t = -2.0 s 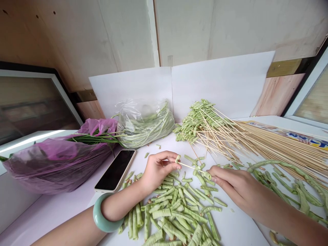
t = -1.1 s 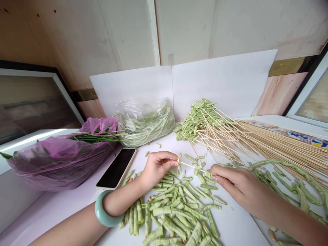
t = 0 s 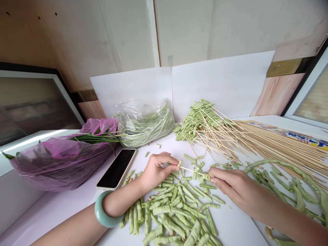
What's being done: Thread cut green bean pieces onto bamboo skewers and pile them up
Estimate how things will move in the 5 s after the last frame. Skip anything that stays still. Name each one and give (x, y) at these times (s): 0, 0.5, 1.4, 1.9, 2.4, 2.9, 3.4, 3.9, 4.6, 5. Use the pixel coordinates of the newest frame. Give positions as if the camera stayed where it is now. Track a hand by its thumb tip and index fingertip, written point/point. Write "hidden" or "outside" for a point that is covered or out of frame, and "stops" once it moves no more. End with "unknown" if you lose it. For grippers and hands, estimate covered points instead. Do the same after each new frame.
bamboo skewer: (200, 173) (197, 177) (208, 158) (203, 164) (202, 168) (200, 172) (200, 173) (199, 171) (196, 176) (204, 159)
cut green bean piece: (206, 176) (203, 180) (213, 161) (208, 168) (207, 170) (206, 175) (205, 176) (204, 173) (202, 179) (209, 163)
cut green bean piece: (196, 172) (191, 176) (202, 156) (198, 163) (197, 167) (197, 170) (196, 171) (194, 168) (191, 174) (200, 157)
cut green bean piece: (180, 165) (185, 170) (199, 153) (195, 161) (194, 165) (193, 169) (193, 170) (191, 166) (188, 172) (197, 155)
cut green bean piece: hidden hidden hidden (174, 157) (177, 158) (179, 161) (179, 163) (178, 160) (185, 170) (195, 154)
left hand: (183, 169)/(182, 170) (187, 174)/(187, 173) (171, 174)/(175, 175) (178, 155)/(176, 157) (182, 160)/(179, 158) (184, 166)/(180, 163) (185, 168)/(180, 164) (182, 161)/(179, 164) (187, 173)/(184, 171) (168, 156)/(171, 153)
right hand: (212, 179)/(223, 189) (208, 180)/(221, 192) (219, 163)/(231, 175) (215, 169)/(227, 180) (214, 171)/(225, 183) (213, 175)/(224, 187) (210, 176)/(222, 187) (210, 175)/(225, 185) (207, 180)/(222, 191) (215, 166)/(224, 178)

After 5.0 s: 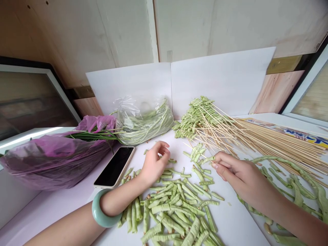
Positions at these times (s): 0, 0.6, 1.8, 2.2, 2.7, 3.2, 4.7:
bamboo skewer: (204, 156) (203, 157) (198, 172) (198, 172) (197, 172) (201, 161) (198, 165)
cut green bean piece: (209, 160) (207, 161) (203, 174) (203, 174) (202, 175) (206, 164) (203, 168)
cut green bean piece: (199, 154) (199, 155) (193, 170) (192, 169) (191, 171) (196, 161) (194, 164)
cut green bean piece: (197, 152) (196, 153) (190, 167) (189, 167) (188, 168) (194, 158) (191, 161)
cut green bean piece: (194, 151) (193, 152) (186, 166) (186, 165) (185, 166) (190, 157) (188, 160)
cut green bean piece: hidden hidden (184, 164) (184, 164) (183, 164) (188, 156) (185, 159)
left hand: (167, 153)/(170, 151) (166, 159)/(169, 161) (191, 172)/(184, 167) (194, 175)/(187, 166) (193, 172)/(184, 169) (176, 164)/(180, 158) (176, 155)/(172, 153)
right hand: (215, 164)/(224, 175) (216, 165)/(228, 176) (209, 175)/(223, 187) (208, 175)/(221, 187) (208, 176)/(221, 188) (214, 168)/(225, 179) (211, 170)/(225, 180)

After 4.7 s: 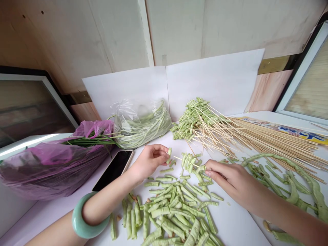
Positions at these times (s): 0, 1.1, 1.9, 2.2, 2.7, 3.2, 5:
bamboo skewer: (196, 166) (197, 166) (197, 170) (196, 174) (195, 171) (194, 162) hidden
cut green bean piece: (201, 169) (202, 169) (202, 172) (201, 176) (200, 175) (175, 158) hidden
cut green bean piece: (192, 165) (193, 165) (192, 169) (191, 173) (189, 171) (169, 152) hidden
cut green bean piece: (189, 163) (190, 163) (189, 167) (188, 171) (186, 168) (166, 151) hidden
cut green bean piece: (187, 161) (187, 162) (186, 165) (185, 170) (183, 166) (164, 151) hidden
cut green bean piece: (183, 161) (184, 161) (183, 164) (182, 168) (180, 164) (161, 151) hidden
cut green bean piece: (169, 155) (172, 156) (174, 161) (179, 167) (176, 164) (158, 151) hidden
left hand: (174, 157)/(170, 155) (178, 160)/(172, 156) (182, 168)/(174, 162) (185, 172)/(177, 167) (188, 171)/(188, 173) (172, 153)/(169, 155) (159, 146)/(158, 143)
right hand: (209, 170)/(222, 180) (208, 170)/(220, 182) (209, 172)/(220, 183) (208, 175)/(221, 186) (207, 175)/(206, 181) (209, 166)/(207, 174) unknown

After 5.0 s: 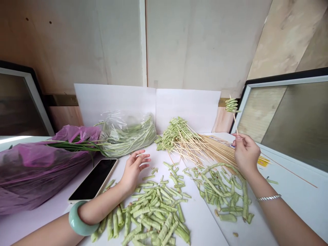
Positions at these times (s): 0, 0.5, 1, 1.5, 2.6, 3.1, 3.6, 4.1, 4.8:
bamboo skewer: hidden (196, 133) (189, 129) hidden hidden hidden hidden hidden hidden
bamboo skewer: hidden hidden hidden (273, 158) hidden hidden hidden (205, 154) (215, 172)
left hand: (146, 153)/(144, 151) (147, 157)/(143, 152) (145, 156)/(142, 152) (146, 155)/(140, 151) (125, 150)/(115, 144) (118, 147)/(107, 141) (113, 158)/(113, 153) (95, 218)/(106, 215) (122, 197)/(125, 196)

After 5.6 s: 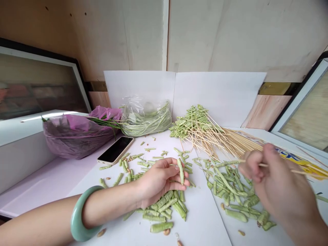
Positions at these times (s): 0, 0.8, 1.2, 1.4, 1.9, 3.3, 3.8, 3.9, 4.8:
bamboo skewer: (259, 164) (229, 200) (227, 205) (223, 203) (213, 206) (258, 174) (251, 179) (242, 181) (226, 191)
cut green bean piece: (181, 171) (179, 176) (178, 176) (178, 177) (184, 191) (214, 166) (208, 167) (205, 168) (195, 175)
cut green bean piece: hidden hidden hidden hidden hidden hidden (180, 155) (180, 156) (185, 169)
left hand: (181, 168)/(183, 168) (187, 180)/(184, 176) (187, 183)/(182, 179) (189, 186)/(184, 181) (191, 200)/(186, 197) (178, 168)/(184, 173) (180, 159)/(179, 160) (184, 160)/(179, 158) (193, 182)/(185, 171)
right hand: (267, 147)/(256, 176) (217, 176)/(195, 194) (211, 180)/(195, 200) (210, 183)/(196, 205) (201, 197)/(196, 203) (231, 164)/(231, 177) (225, 168)/(224, 178) (224, 171)/(221, 179) (212, 186)/(210, 193)

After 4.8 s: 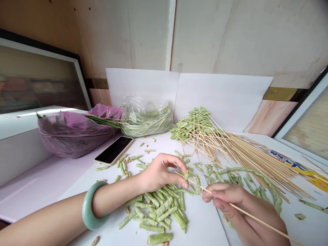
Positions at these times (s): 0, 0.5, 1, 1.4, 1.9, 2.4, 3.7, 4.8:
bamboo skewer: (233, 206) (259, 193) (257, 194) (256, 194) (256, 196) (250, 196) (247, 197) (244, 204)
cut green bean piece: (198, 184) (213, 174) (211, 175) (211, 176) (211, 176) (211, 178) (216, 182) (204, 187)
cut green bean piece: (187, 176) (208, 174) (206, 176) (206, 176) (206, 177) (205, 178) (212, 182) (201, 187)
cut green bean piece: hidden hidden hidden hidden (174, 195) (179, 165) (209, 182) (197, 188)
cut green bean piece: hidden hidden hidden hidden hidden hidden (182, 167) (186, 179)
left hand: (195, 192)/(186, 178) (173, 171)/(167, 167) (176, 222)/(183, 220) (179, 215)/(172, 198) (173, 206)/(168, 201) (188, 163)/(181, 166) (189, 167)/(184, 165) (193, 183)/(189, 177)
right hand: (217, 198)/(214, 206) (241, 181)/(233, 190) (235, 179)/(227, 188) (235, 180)/(228, 187) (237, 182)/(228, 189) (237, 187)/(231, 193) (245, 195)/(240, 198) (225, 194)/(224, 205)

